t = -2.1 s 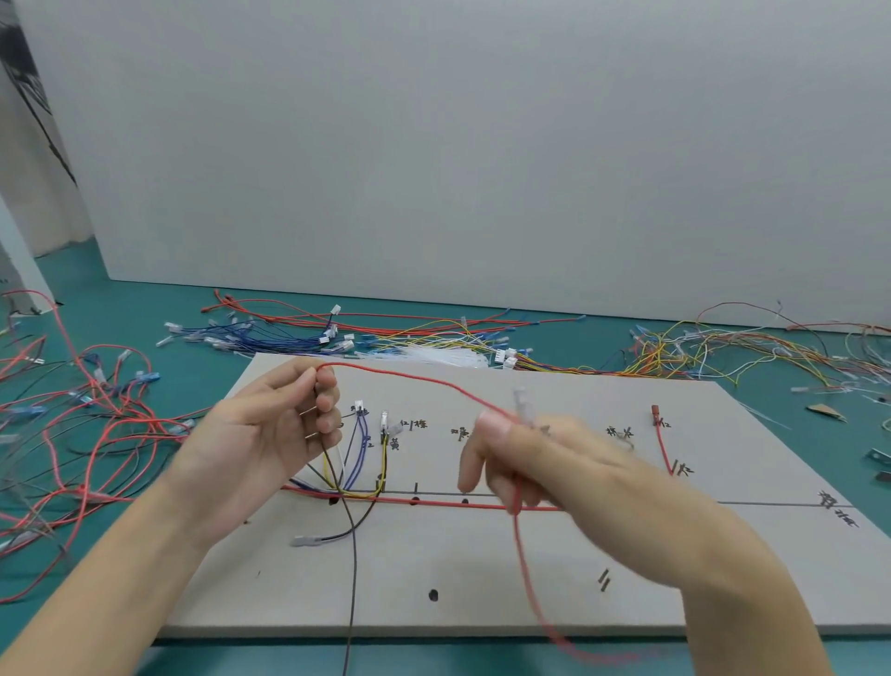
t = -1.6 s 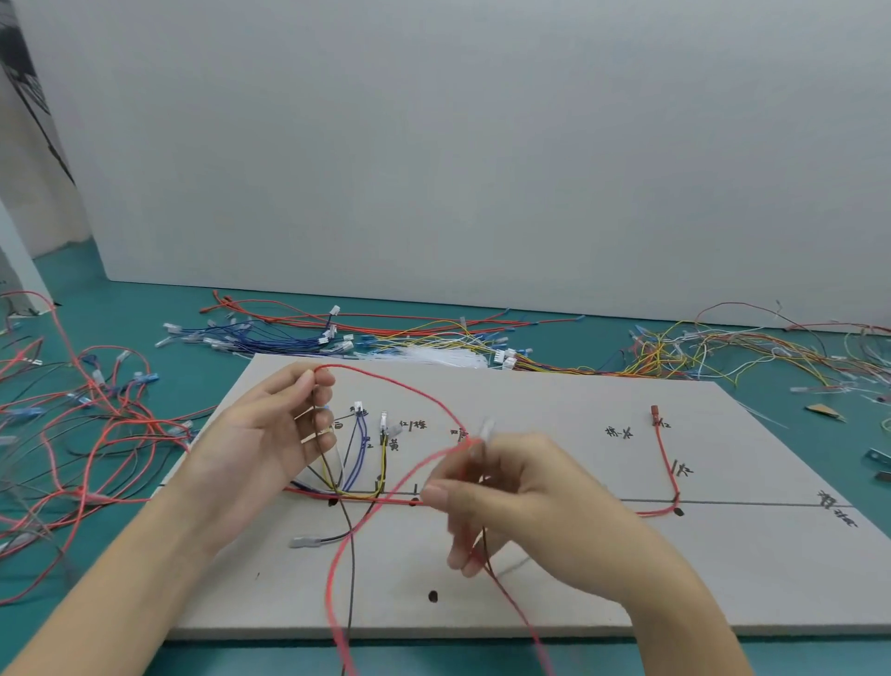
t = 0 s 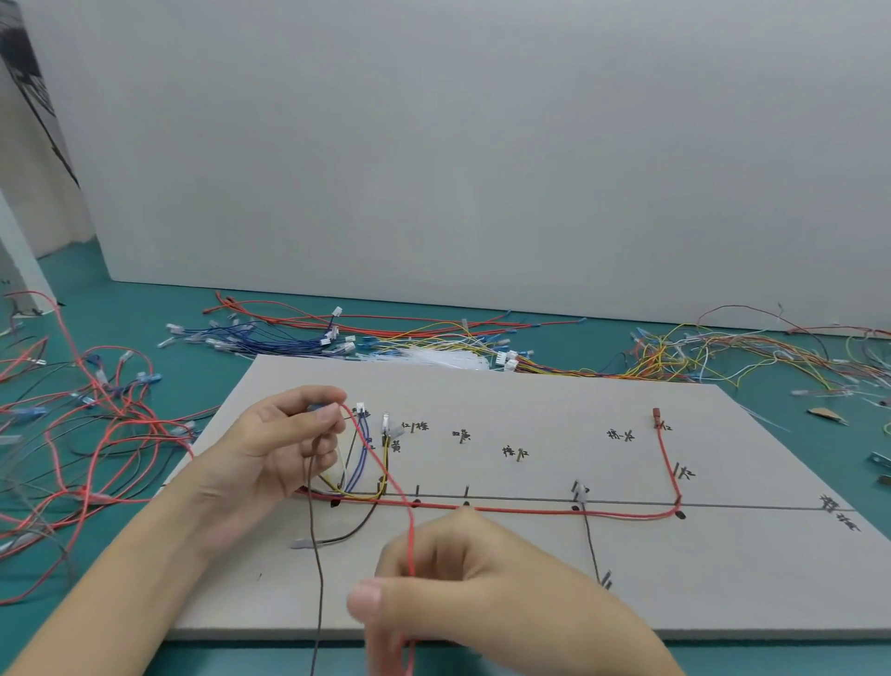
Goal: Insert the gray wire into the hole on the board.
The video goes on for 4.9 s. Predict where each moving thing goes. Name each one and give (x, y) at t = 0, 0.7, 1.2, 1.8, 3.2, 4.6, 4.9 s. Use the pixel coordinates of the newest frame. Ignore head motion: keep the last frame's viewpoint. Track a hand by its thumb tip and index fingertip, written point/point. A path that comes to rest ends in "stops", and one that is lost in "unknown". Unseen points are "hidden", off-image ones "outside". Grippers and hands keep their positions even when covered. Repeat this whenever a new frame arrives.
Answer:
red wire with gray end leads and connectors: (409, 518) (445, 471) (440, 483) (443, 492) (448, 484) (444, 496) (445, 478)
left hand: (333, 420)/(349, 401) (242, 468)/(244, 445) (245, 493)/(251, 486) (246, 512)/(262, 487) (295, 523)/(253, 531) (383, 481)/(326, 499) (385, 486)/(321, 484)
right hand: (345, 579)/(361, 651) (471, 430)/(453, 484) (449, 471)/(453, 498) (451, 476)/(462, 501) (459, 475)/(456, 473) (461, 489)/(455, 496) (470, 459)/(472, 474)

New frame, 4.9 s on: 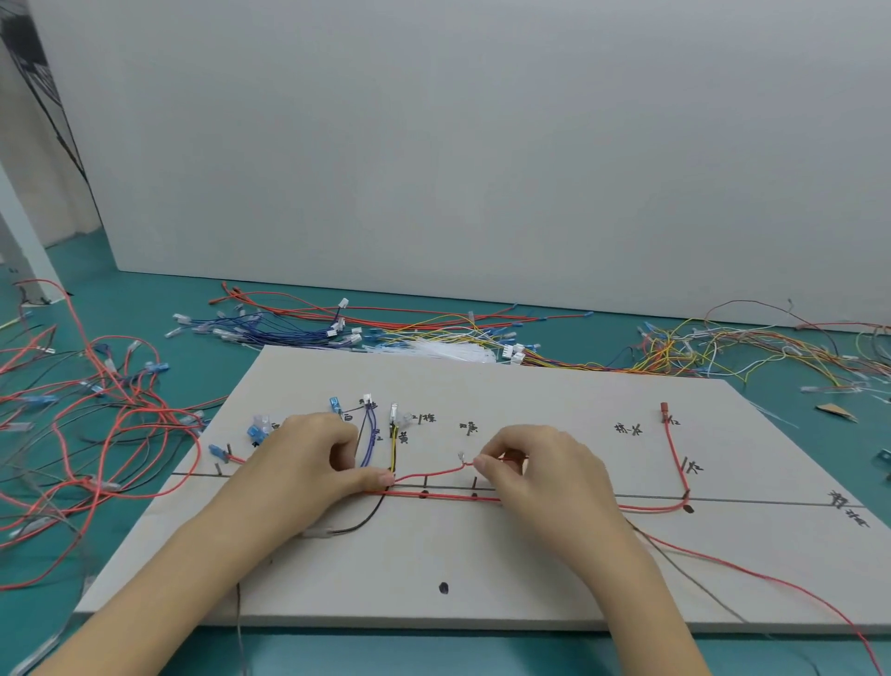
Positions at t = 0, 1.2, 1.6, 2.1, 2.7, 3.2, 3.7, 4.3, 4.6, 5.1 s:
red wire with gray end leads and connectors: (452, 470) (415, 455) (408, 458) (402, 460) (538, 510) (494, 505) (485, 549) (533, 590) (576, 590) (474, 498)
left hand: (393, 477)/(330, 474) (396, 473)/(406, 476) (399, 476)/(405, 485) (401, 484)/(402, 478) (392, 479)/(363, 488) (322, 435)/(329, 454) (374, 462)/(382, 461) (390, 479)/(392, 479) (394, 482)/(397, 479) (397, 479)/(387, 484)
right hand: (478, 451)/(480, 466) (427, 413)/(437, 422) (400, 407)/(416, 419) (388, 407)/(403, 409) (372, 428)/(379, 414) (329, 463)/(327, 442) (343, 484)/(358, 443) (385, 523)/(361, 482) (428, 498)/(426, 493) (541, 490)/(550, 504)

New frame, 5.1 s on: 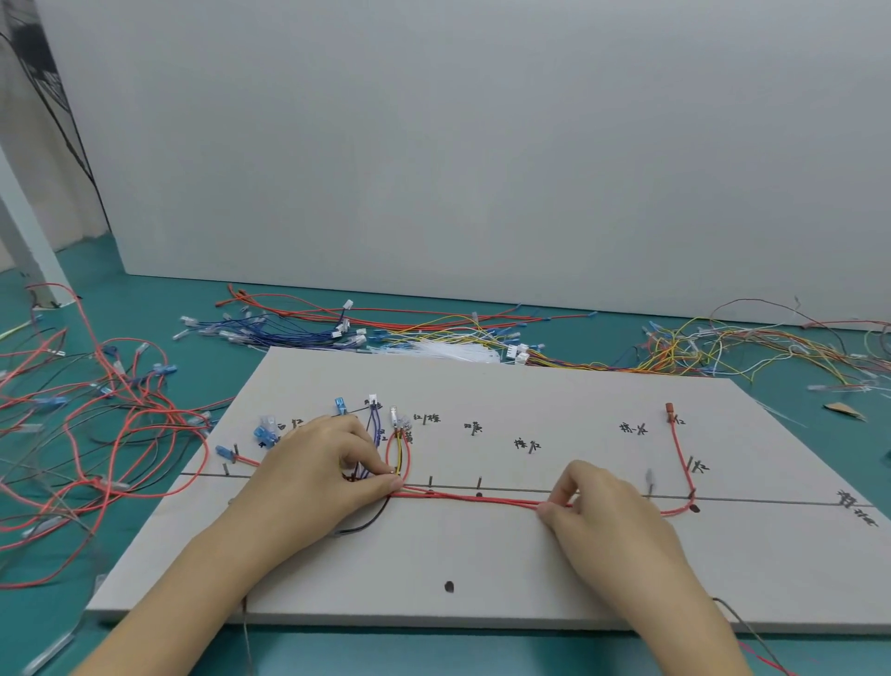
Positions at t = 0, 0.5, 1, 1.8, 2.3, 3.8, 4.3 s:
red wire with gray end leads and connectors: (480, 498) (490, 491) (492, 491) (501, 493) stops
right hand: (547, 490)/(556, 503) (586, 487)/(594, 501) (616, 499)/(622, 502) (684, 505)/(677, 504) (706, 508)/(686, 486) (707, 467)/(675, 453) (682, 442)/(652, 440)

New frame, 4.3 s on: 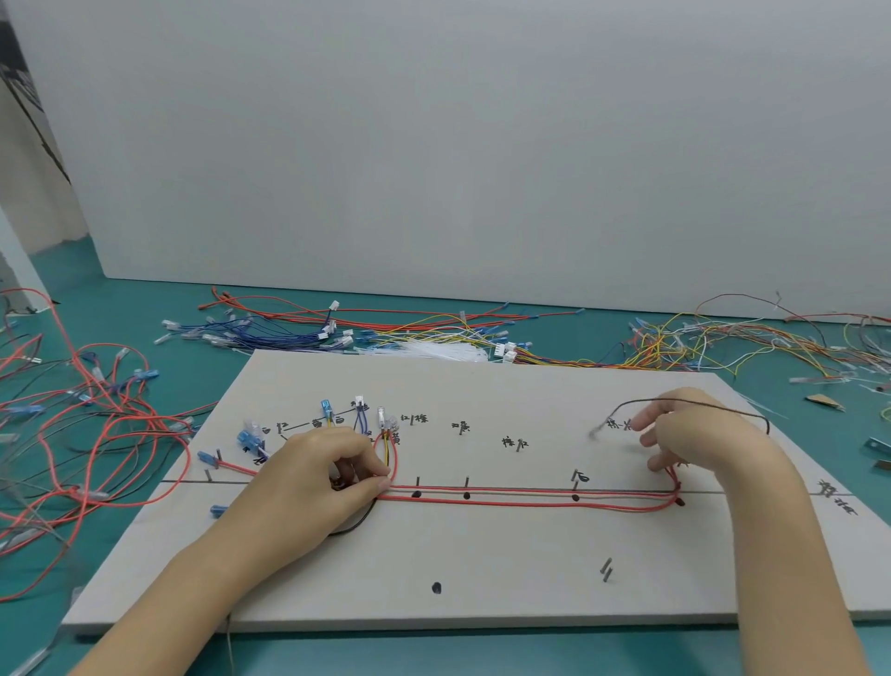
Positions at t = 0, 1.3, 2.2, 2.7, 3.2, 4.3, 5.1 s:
red wire with gray end leads and connectors: (490, 492) (490, 496) (491, 494) (491, 493) (488, 493) (481, 477) (398, 476)
white wiring board with pegs: (493, 471) (493, 471) (493, 471) (493, 471) (492, 471) (447, 459) (442, 455)
left hand: (384, 483)/(384, 475) (384, 483)/(379, 478) (386, 483)/(385, 483) (387, 477)/(385, 485) (382, 476)/(380, 482) (484, 476)/(485, 464) (540, 458)/(531, 437)
right hand: (668, 437)/(638, 435) (616, 410)/(604, 405) (569, 482)/(564, 472) (560, 475)/(563, 481) (563, 469)/(551, 460) (510, 450)/(498, 445) (537, 419)/(520, 423)

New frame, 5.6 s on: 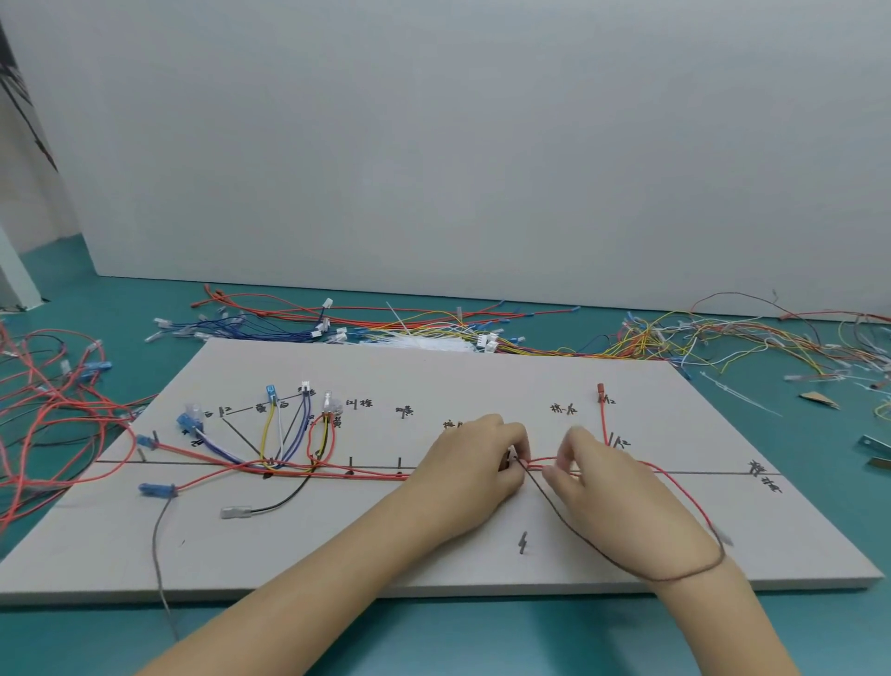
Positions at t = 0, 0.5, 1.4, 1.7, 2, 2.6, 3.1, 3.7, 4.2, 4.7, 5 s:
red wire with gray end leads and connectors: (390, 473) (389, 473) (400, 468) (400, 469) (403, 469) (478, 469) (435, 466) (411, 469) (427, 470) stops
left hand: (524, 453)/(529, 456) (525, 452)/(529, 458) (541, 466)/(551, 469) (546, 471)/(550, 463) (544, 463)/(549, 459) (478, 381)/(501, 406) (420, 349)/(420, 391) (525, 518)/(512, 575) (603, 573)/(578, 603) (544, 484)/(581, 473) (566, 492)/(603, 495)
right hand: (543, 452)/(559, 463) (599, 427)/(584, 429) (651, 443)/(646, 448) (612, 417)/(613, 422) (589, 408)/(598, 412) (599, 392)/(589, 397) (563, 403)/(562, 400) (586, 377)/(580, 388) (579, 482)/(565, 494) (584, 485)/(572, 505) (599, 503)/(627, 530)

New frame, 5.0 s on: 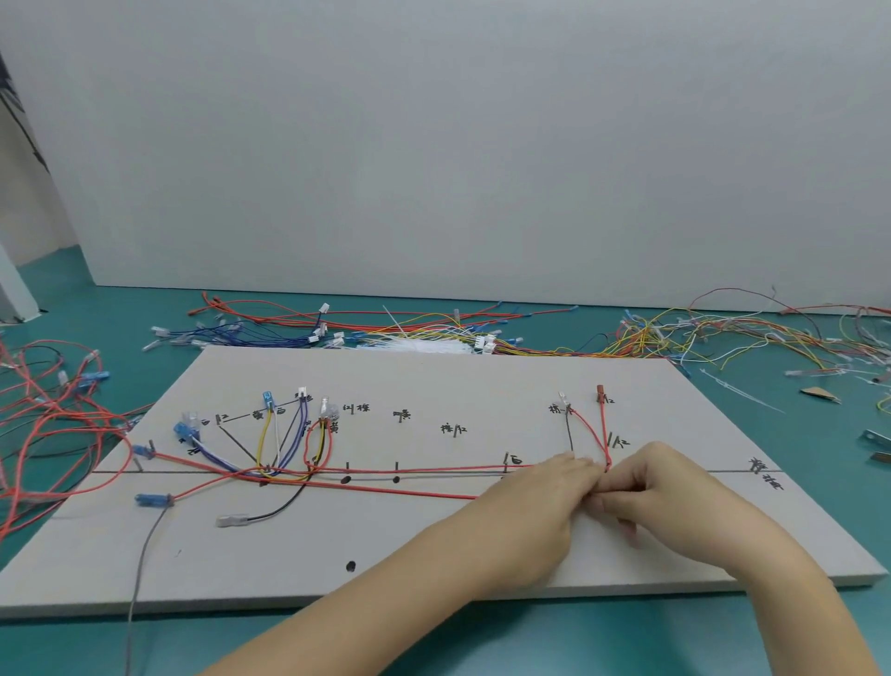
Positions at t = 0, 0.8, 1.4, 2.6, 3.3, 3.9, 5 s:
red wire with gray end leads and connectors: (425, 468) (427, 475) (424, 473) (386, 468) stops
left hand: (564, 493)/(602, 495) (596, 453)/(604, 440) (598, 455)/(598, 460) (567, 450)/(568, 457) (569, 451)/(572, 458) (562, 444)/(574, 454) (571, 445)/(573, 446)
right hand: (598, 503)/(626, 530) (658, 433)/(649, 429) (608, 439)/(604, 449) (676, 417)/(668, 404) (708, 429)/(704, 421) (707, 433)/(703, 425) (719, 441)/(707, 428)

